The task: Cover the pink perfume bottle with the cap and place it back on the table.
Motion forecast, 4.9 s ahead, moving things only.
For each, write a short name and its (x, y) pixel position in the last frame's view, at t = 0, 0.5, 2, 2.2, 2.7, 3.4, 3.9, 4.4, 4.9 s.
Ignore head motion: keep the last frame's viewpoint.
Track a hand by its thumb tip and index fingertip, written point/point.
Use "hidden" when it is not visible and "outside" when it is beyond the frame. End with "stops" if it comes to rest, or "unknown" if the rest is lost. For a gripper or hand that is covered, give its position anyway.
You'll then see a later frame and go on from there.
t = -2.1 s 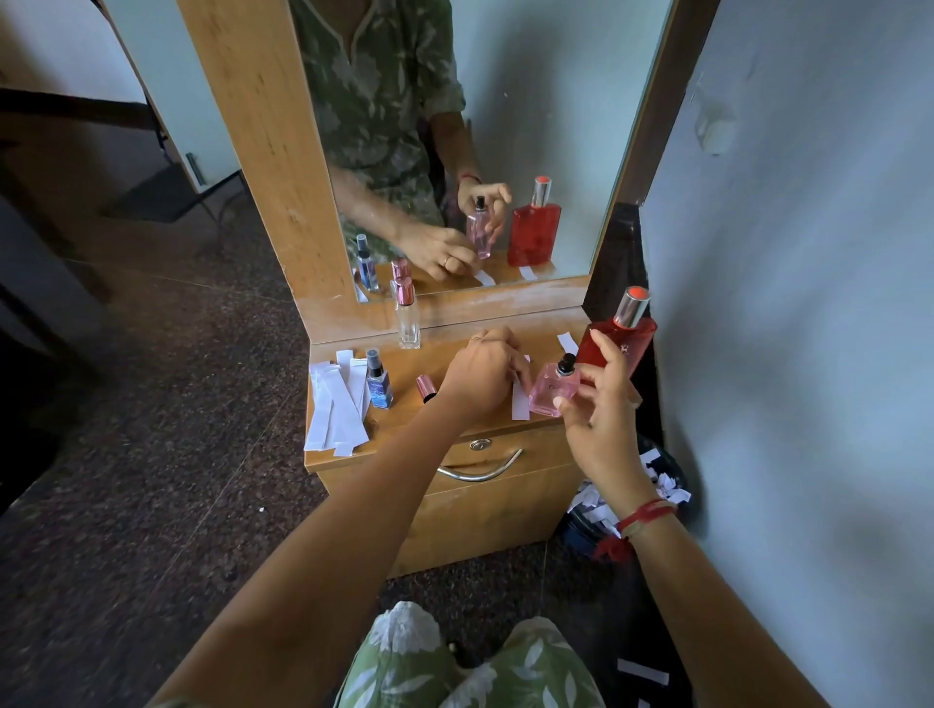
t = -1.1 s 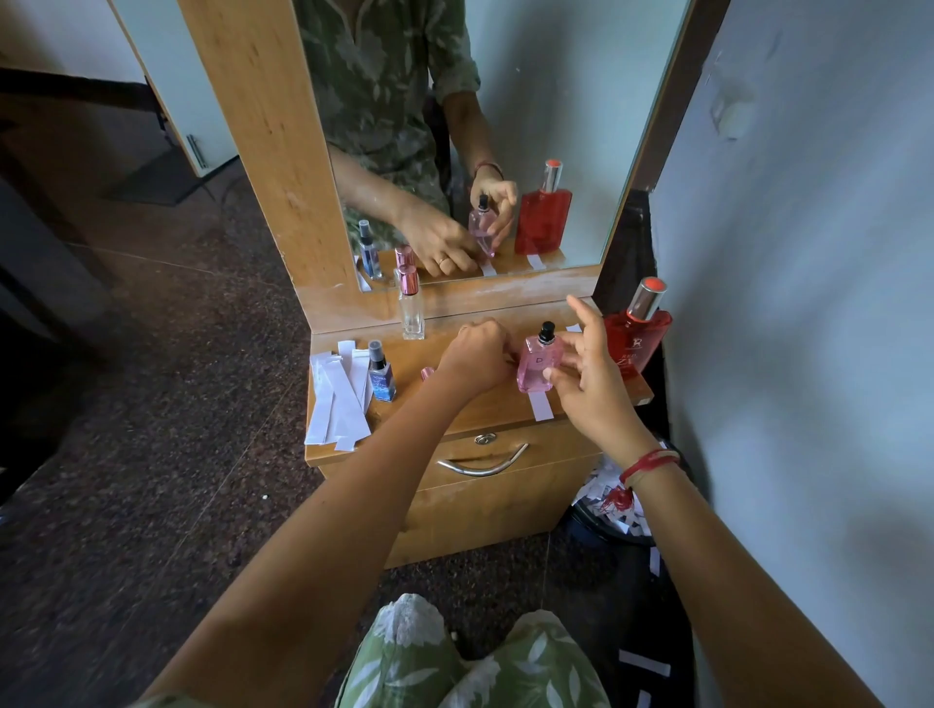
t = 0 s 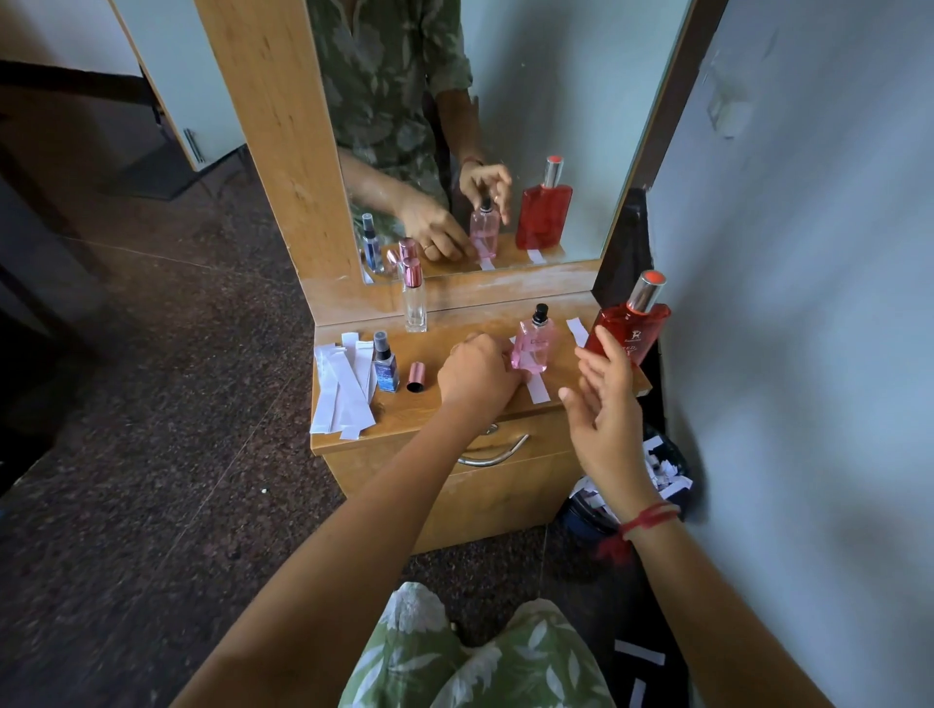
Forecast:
metallic pink cap: (416, 377) (416, 377) (416, 377) (416, 377) (423, 376) (583, 277) (544, 293) (541, 306) (543, 305)
left hand: (521, 362)/(507, 363) (598, 426)/(591, 412) (586, 467)/(582, 400) (476, 455)/(469, 405) (351, 404)/(333, 374) (532, 370)/(510, 326) (531, 353)/(511, 316) (524, 345)/(520, 328) (521, 349)/(522, 332)
right hand: (563, 389)/(596, 329) (647, 354)/(682, 308) (658, 350)/(695, 307) (578, 396)/(599, 372) (402, 380)/(407, 345) (572, 285)/(569, 259) (547, 284)/(532, 264) (540, 303)/(529, 286) (526, 309)/(542, 304)

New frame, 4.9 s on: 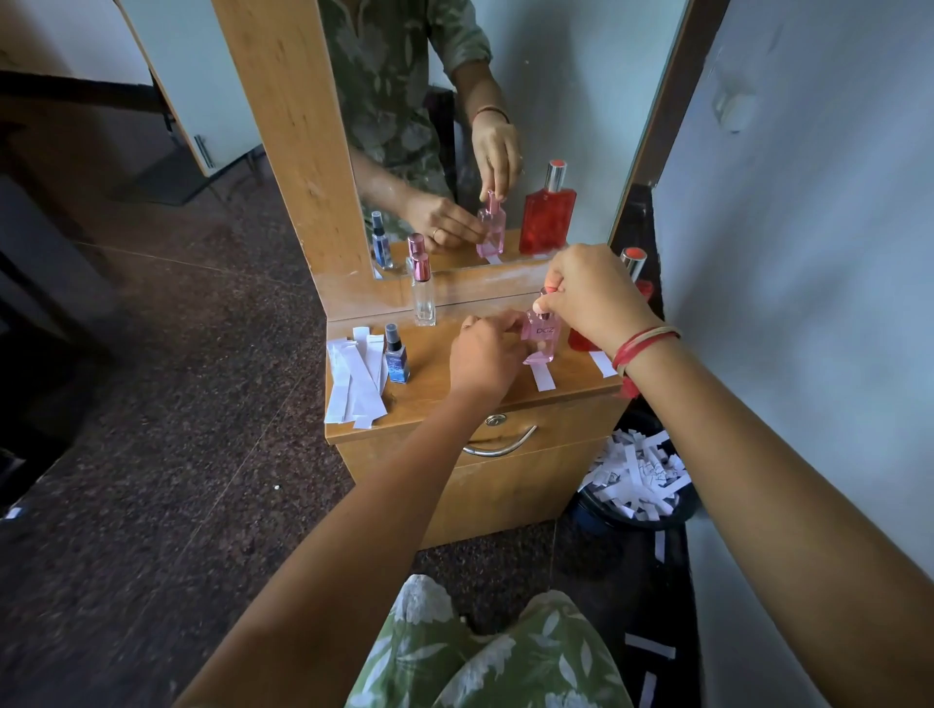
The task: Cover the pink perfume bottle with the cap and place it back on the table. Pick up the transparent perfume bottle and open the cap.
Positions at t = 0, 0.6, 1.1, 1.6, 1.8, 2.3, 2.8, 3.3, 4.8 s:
transparent perfume bottle: (423, 302) (423, 302) (423, 302) (422, 301) (432, 300) (463, 333) (478, 390) (494, 422) (512, 461)
metallic rose cap: (420, 269) (420, 269) (420, 269) (422, 268) (434, 268) (496, 286) (510, 342) (526, 353) (527, 381)
white paper strip: hidden hidden hidden hidden hidden (336, 364) (344, 374) (277, 343) (447, 470)
left hand: (528, 341)/(528, 325) (529, 352)/(498, 301) (360, 348)/(348, 318) (325, 359)/(310, 358) (332, 354)/(319, 359) (336, 353)/(322, 351) (324, 348)/(325, 347) (248, 312)/(254, 321) (504, 502)/(474, 438)
right hand: (532, 301)/(548, 296) (529, 302)/(558, 297) (441, 326)/(451, 308) (399, 300)/(438, 273) (414, 296)/(444, 270) (460, 334)/(497, 275) (476, 386)/(509, 330) (508, 416)/(515, 320) (524, 397)/(495, 381)

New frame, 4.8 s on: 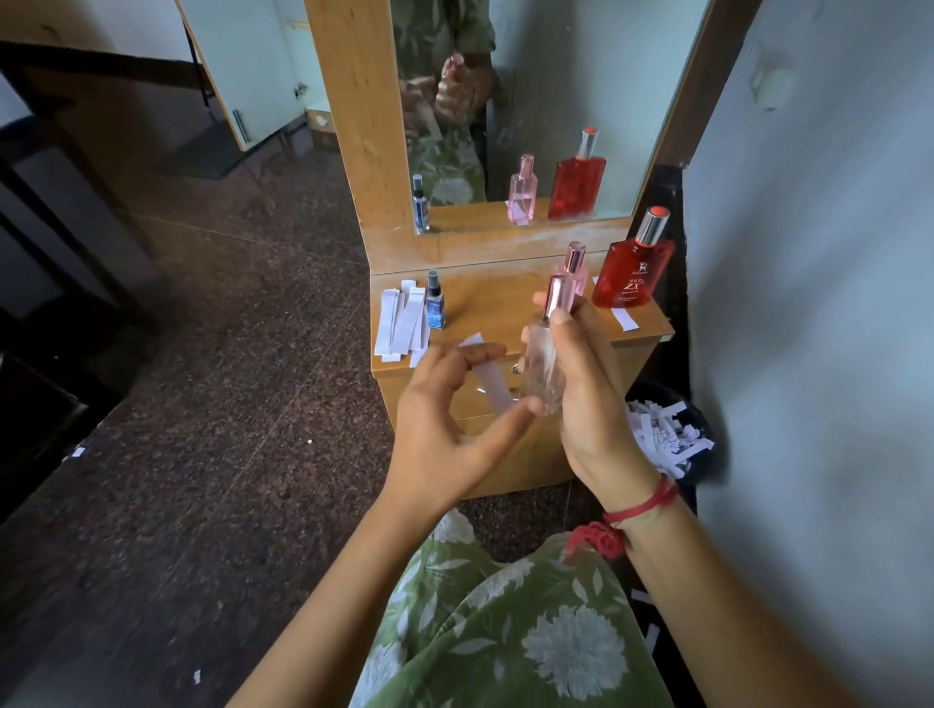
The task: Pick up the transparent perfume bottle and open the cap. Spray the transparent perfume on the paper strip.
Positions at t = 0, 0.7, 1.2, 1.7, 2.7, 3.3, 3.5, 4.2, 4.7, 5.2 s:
transparent perfume bottle: (543, 365) (495, 363) (476, 356) (456, 359) (513, 344) (573, 357) (564, 357) (584, 349) (594, 335) (578, 352)
metallic rose cap: (559, 296) (515, 285) (520, 291) (504, 302) stops
white paper strip: (487, 374) (484, 425) (472, 419) (454, 421) (487, 392) (521, 364) (516, 324) (529, 357) (526, 351) (518, 355)
left hand: (535, 396)/(510, 352) (508, 385)/(484, 373) (489, 379)/(469, 370) (470, 383)/(448, 376) (529, 368)/(507, 368) (504, 299)/(515, 320) (504, 295)/(527, 295) (506, 312)/(519, 301) (525, 305)/(512, 295) (517, 307)/(512, 295)
right hand: (556, 312)/(531, 298) (508, 297)/(496, 285) (516, 289)/(512, 284) (505, 300)/(507, 267) (512, 315)/(522, 258) (535, 335)/(551, 273) (525, 352)/(548, 281) (556, 311)/(551, 275) (536, 320)/(567, 266) (555, 321)/(568, 255)

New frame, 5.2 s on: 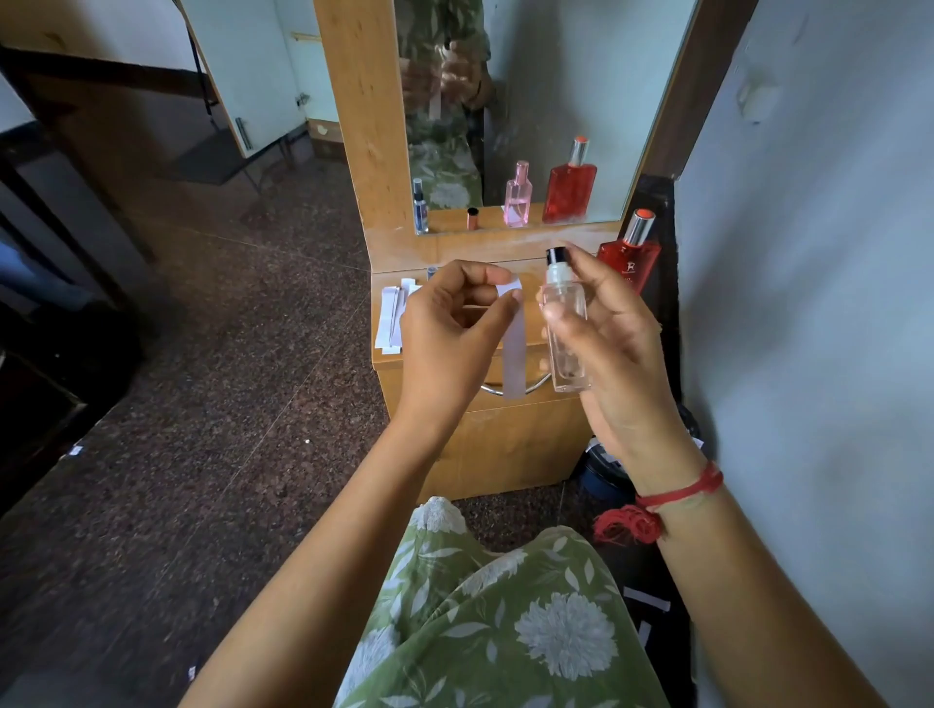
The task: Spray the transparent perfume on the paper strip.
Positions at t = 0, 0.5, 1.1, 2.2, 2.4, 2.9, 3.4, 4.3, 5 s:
transparent perfume bottle: (566, 333) (560, 323) (565, 319) (575, 320) (573, 348) (560, 337) (565, 336) (547, 321) (551, 325)
white paper strip: (512, 340) (516, 333) (532, 332) (521, 338) stops
left hand: (511, 295)/(507, 284) (517, 293)/(508, 294) (519, 299)/(528, 293) (509, 315)/(517, 311) (501, 317)/(510, 309) (508, 324)/(515, 316) (508, 325)/(516, 317) (504, 316)/(507, 304) (504, 319)/(507, 309)
right hand: (545, 305)/(558, 246) (533, 304)/(537, 265) (541, 302)/(545, 267) (553, 294)/(573, 246) (554, 318)/(584, 256) (540, 313)/(584, 232) (544, 313)/(581, 230) (525, 310)/(522, 283) (529, 316)/(527, 289)

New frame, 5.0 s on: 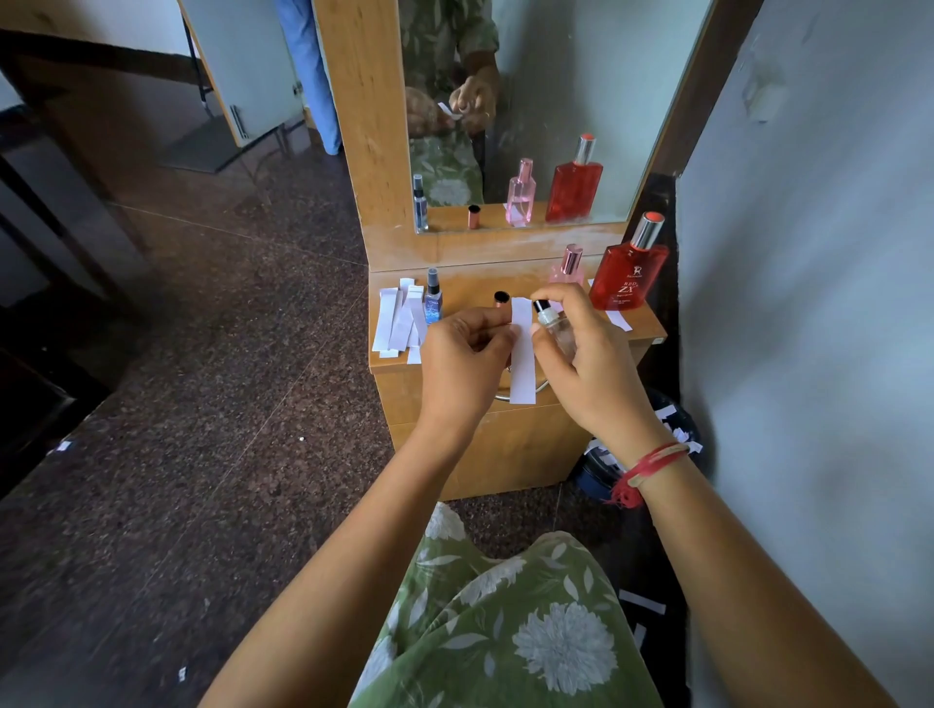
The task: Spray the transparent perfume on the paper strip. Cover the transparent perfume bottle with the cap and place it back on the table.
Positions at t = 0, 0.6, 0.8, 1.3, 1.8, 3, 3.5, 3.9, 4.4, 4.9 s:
transparent perfume bottle: (558, 334) (561, 334) (576, 335) (598, 364) (578, 345) (436, 319) (440, 322) (470, 322) (489, 324) (513, 337)
metallic rose cap: (502, 299) (502, 299) (502, 299) (502, 299) (502, 299) (500, 300) (537, 311) (528, 399) (543, 344) (564, 266)
white paper strip: (521, 350) (521, 354) (514, 353) (506, 344) (500, 358) (459, 368) (465, 370) (488, 379) (482, 401) hidden
left hand: (508, 327)/(510, 316) (505, 332)/(512, 322) (497, 331)/(507, 324) (494, 320)/(486, 311) (485, 338)/(500, 329) (461, 342)/(458, 329) (463, 342)/(463, 329) (491, 345)/(487, 329) (513, 351)/(499, 361) (532, 357)/(513, 347)
right hand: (534, 325)/(533, 296) (539, 322)/(540, 294) (546, 316)/(560, 273) (584, 351)/(630, 295) (552, 340)/(611, 292) (501, 307)/(492, 278) (519, 314)/(507, 303) (487, 399)/(487, 408) (532, 405)/(524, 400) (555, 289)/(565, 252)

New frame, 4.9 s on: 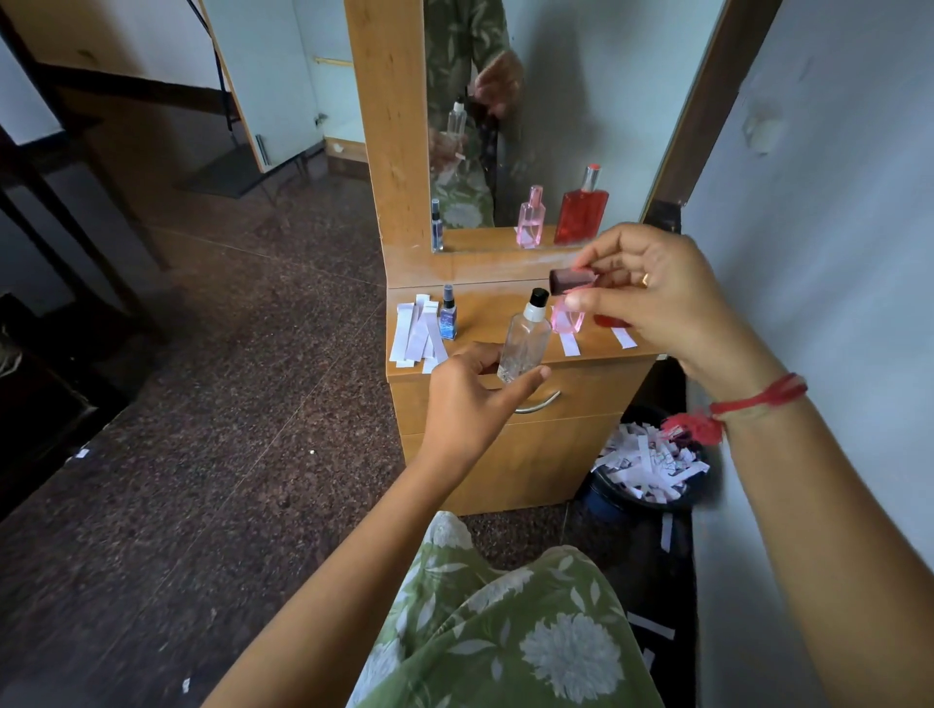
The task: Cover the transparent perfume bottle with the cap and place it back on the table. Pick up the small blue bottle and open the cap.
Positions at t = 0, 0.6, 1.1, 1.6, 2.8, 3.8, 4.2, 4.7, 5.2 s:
transparent perfume bottle: (524, 346) (533, 347) (533, 345) (530, 349) (572, 296) (540, 319) (535, 312) stops
metallic rose cap: (572, 280) (546, 302) (546, 311) (550, 298) (591, 258) (549, 290) (545, 285) stops
white paper strip: hidden hidden hidden hidden (528, 314) (523, 333) stops
left hand: (542, 365)/(523, 357) (552, 364)/(532, 357) (553, 363)/(536, 356) (549, 367)/(532, 357) (511, 312)/(516, 293) (511, 321)/(511, 323) (507, 335)/(514, 335) (509, 339)/(513, 328) (467, 336)/(441, 314)
right hand: (563, 300)/(573, 267) (548, 307)/(524, 282) (502, 302)/(550, 286) (516, 319)/(540, 309) (560, 307)/(602, 266) (531, 325)/(561, 292) (527, 319)/(556, 291) (525, 320)/(556, 291) (543, 336)/(583, 298)

